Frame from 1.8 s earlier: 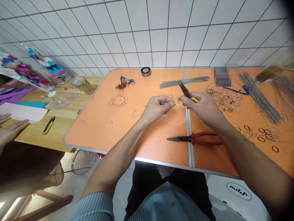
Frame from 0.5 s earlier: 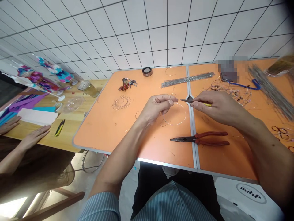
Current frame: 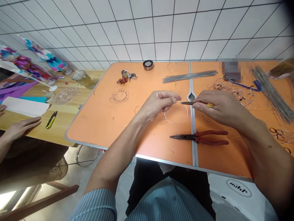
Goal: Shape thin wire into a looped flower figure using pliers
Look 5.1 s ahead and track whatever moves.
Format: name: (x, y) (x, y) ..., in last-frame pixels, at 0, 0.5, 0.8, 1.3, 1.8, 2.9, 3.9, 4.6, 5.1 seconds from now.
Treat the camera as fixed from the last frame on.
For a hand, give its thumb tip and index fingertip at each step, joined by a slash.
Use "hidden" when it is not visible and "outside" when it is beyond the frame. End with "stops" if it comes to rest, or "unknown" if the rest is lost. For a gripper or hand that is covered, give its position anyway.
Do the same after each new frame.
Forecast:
yellow-handled pliers: (196, 104) (195, 104) (195, 104) (195, 105) (194, 102) (182, 114) stops
thin wire ring with petal loops: (176, 113) (176, 113) (175, 113) (175, 113) (174, 111) (182, 107) (180, 106) (184, 105) (185, 103)
left hand: (179, 100)/(180, 100) (178, 102)/(179, 102) (178, 102)/(179, 103) (178, 103)/(179, 104) (177, 101)/(178, 102) (187, 94)/(182, 99) (184, 91)/(180, 95) (187, 103)/(184, 101) (183, 102)/(187, 100)
right hand: (192, 104)/(193, 109) (192, 104)/(192, 109) (191, 105)/(194, 110) (189, 105)/(197, 112) (190, 104)/(196, 109) (188, 100)/(186, 103) (182, 100)/(183, 102) (188, 102)/(187, 107) (189, 104)/(190, 109)

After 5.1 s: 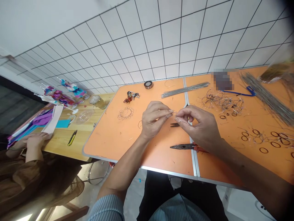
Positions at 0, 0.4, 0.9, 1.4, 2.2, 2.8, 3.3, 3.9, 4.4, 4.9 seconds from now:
thin wire ring with petal loops: (174, 116) (174, 117) (174, 117) (177, 124) (180, 163) (168, 162) (168, 150) (169, 152) (170, 144) (166, 126)
left hand: (172, 115)/(175, 113) (172, 115)/(175, 113) (173, 115)/(175, 113) (177, 115)/(176, 117) (191, 145)/(176, 142) (177, 144)/(167, 144) (165, 147)/(162, 147) (168, 143)/(166, 148) (170, 135)/(166, 142) (165, 117)/(164, 123)
right hand: (178, 116)/(179, 121) (178, 118)/(178, 121) (177, 118)/(178, 120) (177, 116)/(180, 118) (181, 145)/(185, 141) (169, 147)/(172, 150) (171, 139)/(173, 143) (172, 142)/(174, 145) (173, 135)/(173, 141) (170, 119)/(170, 124)

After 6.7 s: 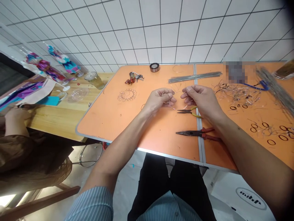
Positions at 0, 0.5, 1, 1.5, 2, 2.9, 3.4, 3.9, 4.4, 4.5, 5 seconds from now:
thin wire ring with petal loops: (179, 98) (179, 96) (182, 92) (183, 92) (179, 93) (174, 100) (174, 105) (175, 106) (173, 105) (173, 104) (172, 110)
left hand: (175, 94)/(172, 95) (172, 91)/(170, 92) (170, 91)/(169, 90) (170, 92)/(169, 91) (168, 87)/(168, 92) (169, 89)/(168, 93) (171, 90)/(168, 95) (174, 93)/(171, 96) (169, 91)/(167, 94) (170, 90)/(168, 94) (175, 93)/(172, 98)
right hand: (182, 88)/(183, 92) (183, 89)/(182, 92) (191, 82)/(190, 86) (191, 80)/(191, 86) (187, 84)/(187, 89) (178, 91)/(180, 95) (176, 93)/(178, 99) (176, 91)/(179, 98) (176, 94)/(179, 100) (177, 94)/(181, 100) (175, 98)/(179, 103)

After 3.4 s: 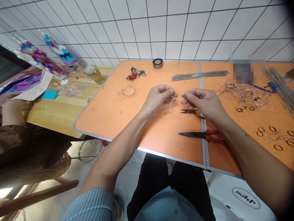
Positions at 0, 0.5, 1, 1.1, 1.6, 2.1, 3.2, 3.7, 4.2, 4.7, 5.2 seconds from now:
thin wire ring with petal loops: (179, 105) (179, 106) (177, 104) (177, 104) (176, 110) (177, 111) (179, 105) (181, 105) (181, 106) (181, 104) (182, 104)
left hand: (176, 88)/(173, 93) (180, 92)/(176, 95) (174, 89)/(172, 93) (175, 89)/(173, 92) (180, 92)/(177, 97) (179, 91)/(175, 97) (176, 95)/(173, 97) (180, 99)/(177, 102) (181, 98)/(177, 101) (181, 95)/(177, 98) (180, 98)/(178, 100)
right hand: (182, 92)/(183, 99) (182, 90)/(184, 98) (181, 93)/(185, 99) (182, 94)/(186, 100) (180, 97)/(185, 103) (180, 98)/(184, 103) (185, 95)/(186, 98) (183, 96)/(185, 99) stops

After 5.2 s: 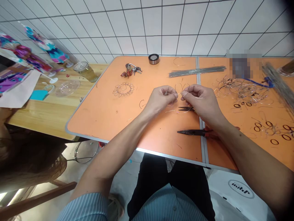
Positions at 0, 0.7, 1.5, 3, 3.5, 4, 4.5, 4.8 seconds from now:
left hand: (178, 95)/(175, 97) (177, 95)/(176, 92) (177, 95)/(175, 97) (179, 96)/(176, 96) (178, 97)/(177, 98) (177, 96)/(175, 95) (178, 92)/(174, 91) (180, 94)/(177, 93)

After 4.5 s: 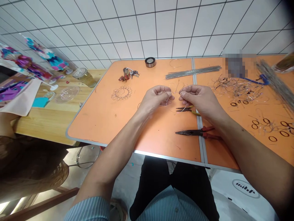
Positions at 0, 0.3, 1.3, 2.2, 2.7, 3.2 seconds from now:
thin wire ring with petal loops: (177, 99) (176, 104) (174, 103) (180, 110) stops
left hand: (173, 94)/(170, 92) (175, 96)/(173, 94) (171, 91)/(169, 93) (177, 100)/(176, 103) (177, 96)/(175, 99) (180, 96)/(176, 100)
right hand: (177, 93)/(181, 95) (175, 94)/(178, 100) stops

